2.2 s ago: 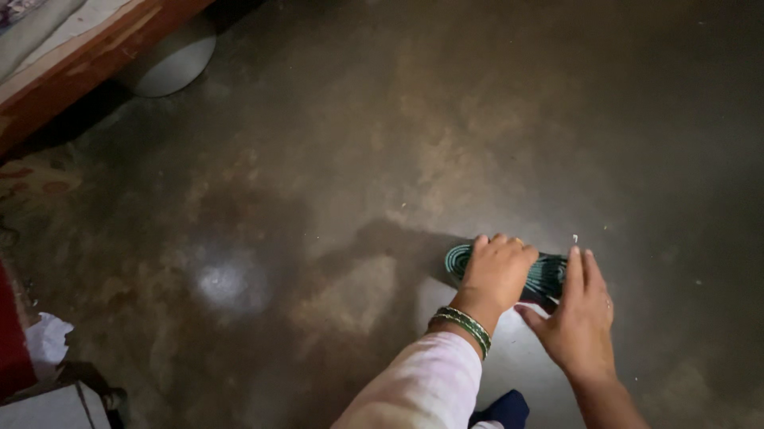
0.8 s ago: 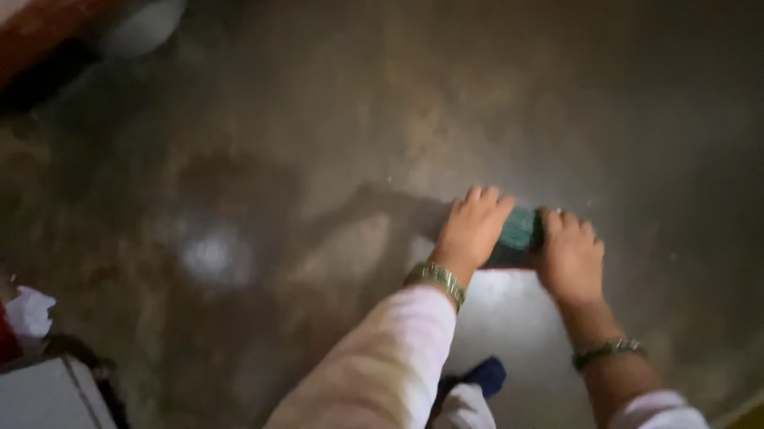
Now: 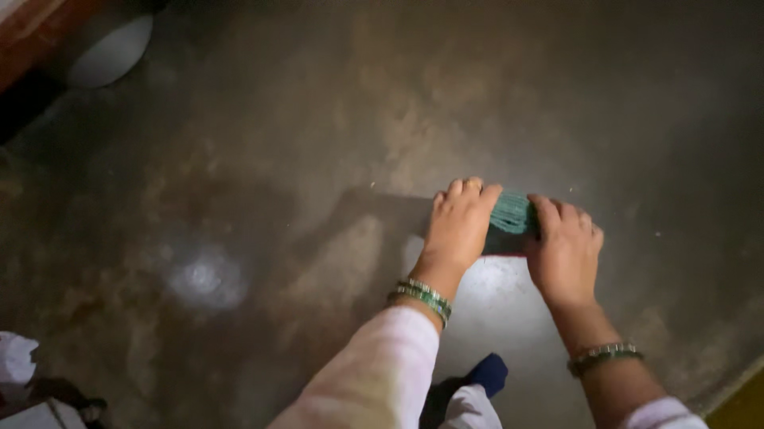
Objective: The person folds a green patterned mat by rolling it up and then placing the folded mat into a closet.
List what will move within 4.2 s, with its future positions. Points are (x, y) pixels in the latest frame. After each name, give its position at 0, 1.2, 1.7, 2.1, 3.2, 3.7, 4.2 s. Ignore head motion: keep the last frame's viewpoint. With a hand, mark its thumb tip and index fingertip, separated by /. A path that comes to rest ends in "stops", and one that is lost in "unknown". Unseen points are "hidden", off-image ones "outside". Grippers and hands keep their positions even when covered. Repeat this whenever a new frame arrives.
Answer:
green patterned mat with red trim: (504, 225) (503, 240) (509, 238) (519, 231) (491, 214) (498, 226) (527, 210)
left hand: (479, 212)/(492, 197) (484, 212)/(492, 194) (489, 219)/(492, 200) (496, 221)/(504, 215) (507, 226)/(521, 199) (494, 240)/(513, 202) (501, 207)/(510, 178)
right hand: (533, 235)/(534, 197) (535, 242)/(527, 209) (534, 247)/(532, 209) (534, 240)/(547, 211) (519, 234)/(535, 206) (527, 248)/(538, 214) (537, 218)/(566, 169)

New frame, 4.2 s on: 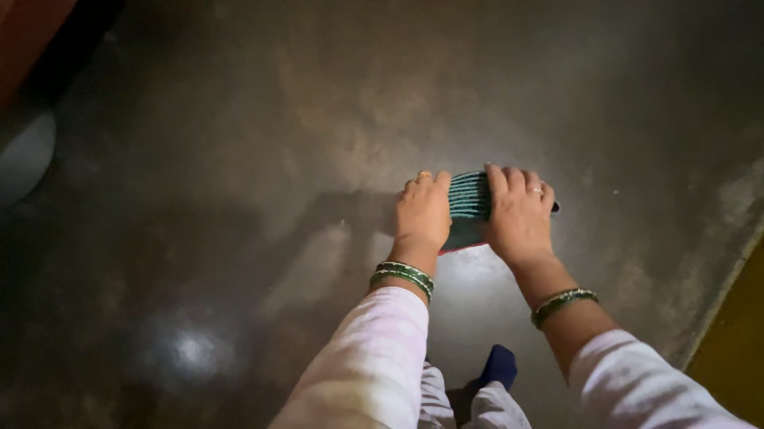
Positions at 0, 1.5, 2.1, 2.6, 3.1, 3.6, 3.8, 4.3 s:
green patterned mat with red trim: (469, 212) (481, 233) (464, 226) (466, 227) (474, 229) (474, 230) (479, 235) (482, 229)
left hand: (446, 215)/(445, 186) (458, 241)/(461, 202) (443, 200)/(447, 192) (451, 225)/(460, 214) (465, 210)/(470, 205) (458, 214)/(464, 208) (459, 226)/(464, 207) (468, 221)/(472, 215)
right hand: (482, 216)/(492, 164) (495, 236)/(487, 209) (484, 244)/(496, 202) (483, 247)/(484, 210) (493, 231)/(494, 198) (500, 231)/(489, 203) (503, 236)/(487, 205) (510, 247)/(501, 208)

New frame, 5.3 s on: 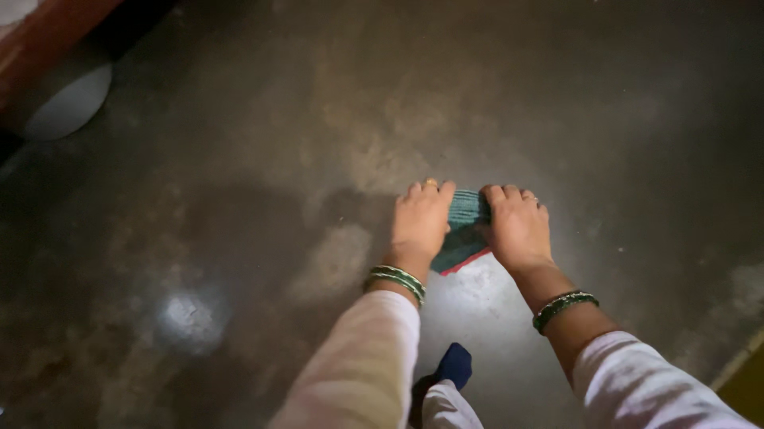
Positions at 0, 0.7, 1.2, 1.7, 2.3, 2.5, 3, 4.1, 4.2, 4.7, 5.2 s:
green patterned mat with red trim: (464, 226) (479, 238) (489, 281) (578, 322) hidden outside hidden hidden hidden outside outside
left hand: (446, 222)/(448, 189) (456, 255)/(461, 240) (462, 258)/(477, 221) (515, 284)/(498, 158) unknown
right hand: (482, 227)/(485, 192) (484, 242)/(478, 226) (485, 264)/(494, 229) (647, 272)/(731, 139) unknown

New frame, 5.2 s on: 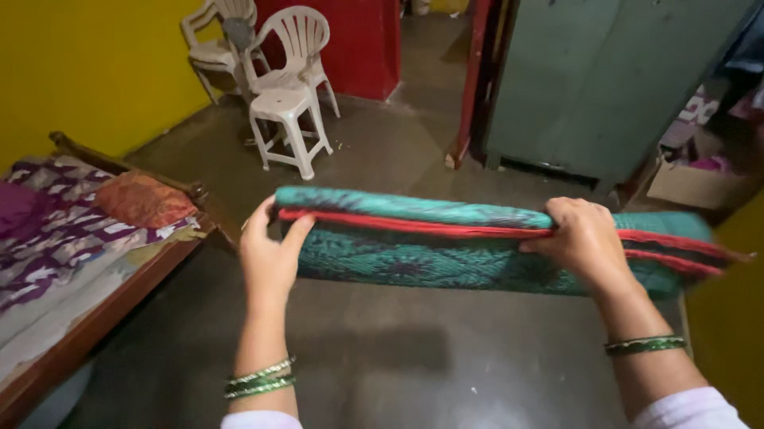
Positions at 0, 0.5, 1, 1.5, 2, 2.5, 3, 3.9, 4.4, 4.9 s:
green patterned mat with red trim: (483, 247) (517, 225) (510, 172) (495, 215) (465, 269) (458, 315) (443, 355) (445, 348) (441, 348) (440, 344)
left hand: (315, 210)/(283, 185) (493, 241)/(473, 209) (458, 227)/(442, 210) (478, 206)/(457, 158) (440, 272)/(426, 240) (427, 333)/(417, 307) (411, 369)/(406, 359) (441, 356)/(440, 319) (424, 345)/(429, 333) (427, 340)/(430, 320)
right hand: (526, 245)/(558, 227) (488, 231)/(485, 217) (603, 146)/(611, 120) (531, 212)/(522, 168) (495, 275)/(485, 240) (472, 329)/(473, 309) (460, 378)/(468, 334) (454, 357)/(454, 335) stops

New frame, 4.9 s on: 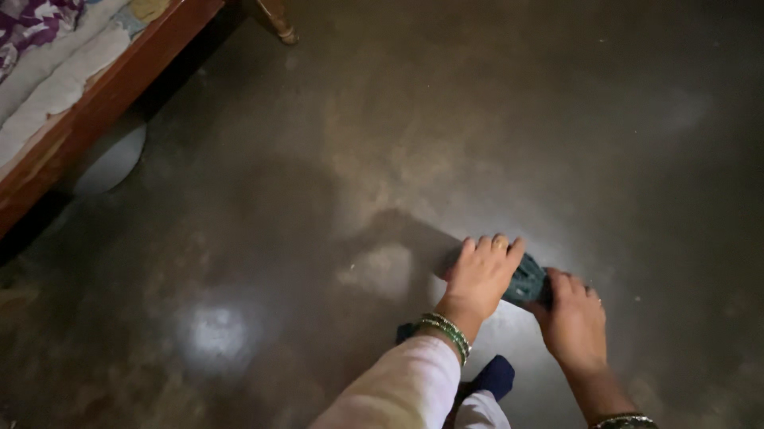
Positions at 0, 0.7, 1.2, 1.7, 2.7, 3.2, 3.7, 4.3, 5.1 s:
green patterned mat with red trim: (516, 278) (508, 273) (500, 271) (494, 270) (519, 264) (497, 273) (489, 283) (511, 288) (582, 321)
left hand: (499, 266)/(515, 242) (481, 269)/(492, 254) (486, 263)/(499, 244) (477, 276)/(478, 243) (502, 248)/(512, 240) (509, 266)/(518, 258) (490, 282)/(516, 249) (511, 301)/(520, 262) (546, 273)/(556, 248)
right hand: (527, 302)/(546, 268) (525, 304)/(543, 267) (498, 301)/(518, 245) (498, 293)/(512, 261) (537, 288)/(558, 249) (517, 299)/(550, 266) (511, 311)/(536, 278) (534, 333)/(559, 276) (541, 301)/(561, 289)

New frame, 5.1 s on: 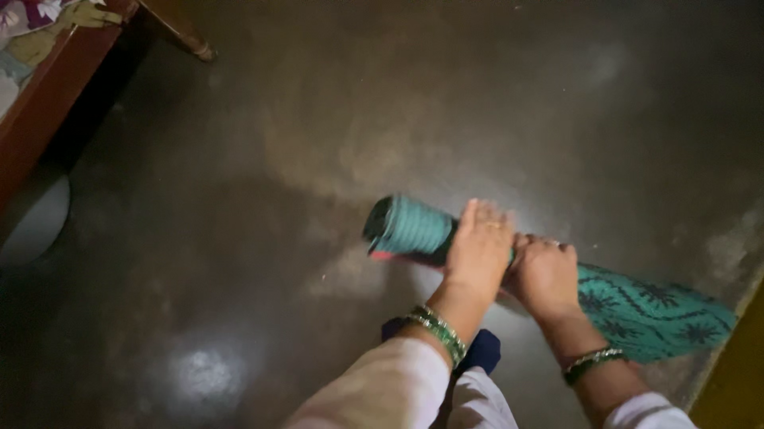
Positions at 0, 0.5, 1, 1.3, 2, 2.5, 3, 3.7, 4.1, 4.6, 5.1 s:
green patterned mat with red trim: (543, 274) (548, 247) (561, 218) (553, 201) (514, 199) (492, 237) (480, 251) (465, 250) (462, 252) (460, 258) (453, 255)
left hand: (500, 235)/(505, 209) (455, 234)/(461, 233) (490, 239)/(491, 204) (489, 215)/(498, 189) (444, 231)/(432, 197) (463, 258)/(470, 219) (458, 244)/(462, 233) (459, 247)/(471, 223) (459, 258)/(470, 245) (476, 261)/(487, 248) (460, 261)/(469, 251)
right hand: (503, 264)/(520, 248) (526, 272)/(533, 220) (538, 211)/(537, 206) (535, 215)/(540, 178) (579, 183)/(601, 122) (482, 248)/(496, 224) (483, 265)/(474, 220) (486, 268)/(486, 238) (491, 273)/(491, 236) (500, 281)/(510, 236) (489, 278)/(493, 237)

